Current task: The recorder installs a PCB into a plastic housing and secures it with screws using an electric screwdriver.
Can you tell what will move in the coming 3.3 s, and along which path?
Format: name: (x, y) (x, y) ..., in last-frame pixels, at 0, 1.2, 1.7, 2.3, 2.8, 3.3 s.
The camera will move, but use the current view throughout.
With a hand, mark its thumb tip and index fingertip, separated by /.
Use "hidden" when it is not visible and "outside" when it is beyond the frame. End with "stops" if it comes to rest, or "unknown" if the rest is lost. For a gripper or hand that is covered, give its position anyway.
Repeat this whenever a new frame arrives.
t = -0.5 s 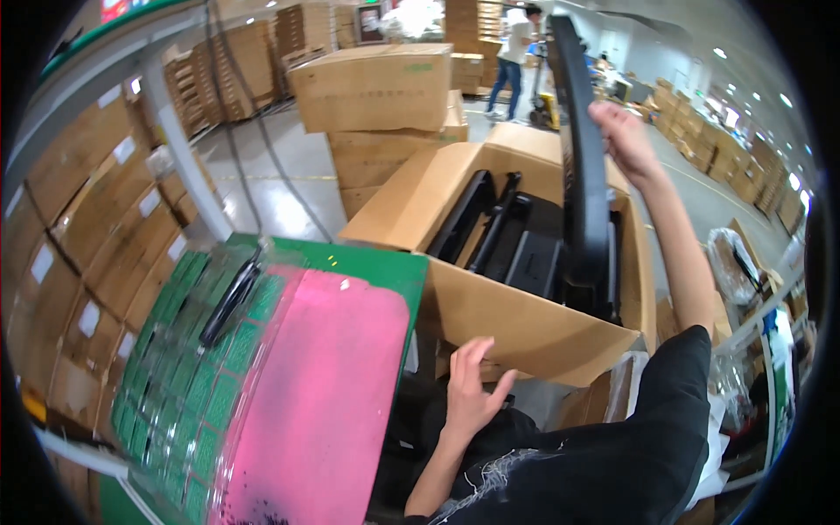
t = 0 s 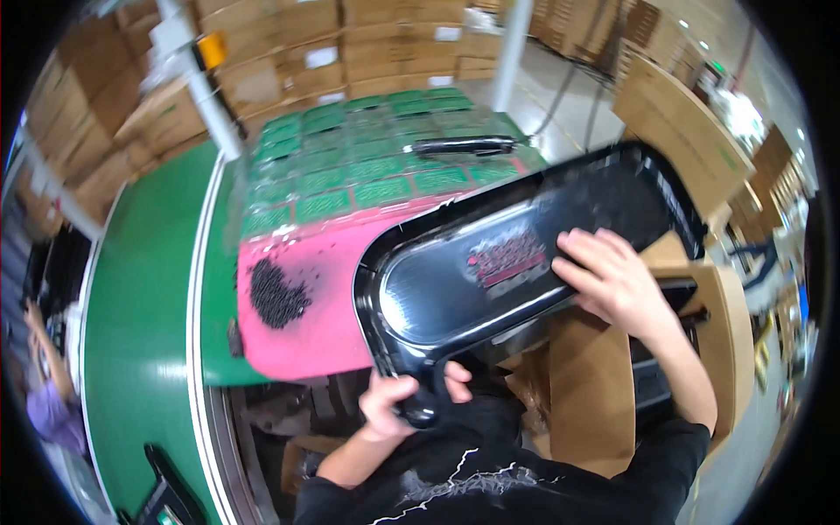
black plastic housing: (514, 256) (439, 285) stops
green circuit board: hidden hidden (388, 230) (438, 302) (428, 293) (419, 284)
left hand: (409, 386)/(444, 353) (373, 270)/(363, 258) (376, 259)/(390, 251) (407, 328)/(416, 270) (402, 326)/(396, 274) (398, 318)/(390, 270)
right hand: (580, 308)/(566, 256) (337, 135)/(331, 114) (431, 263)/(430, 187) (490, 278)/(477, 281) (471, 311)/(464, 263) (459, 296)/(452, 255)

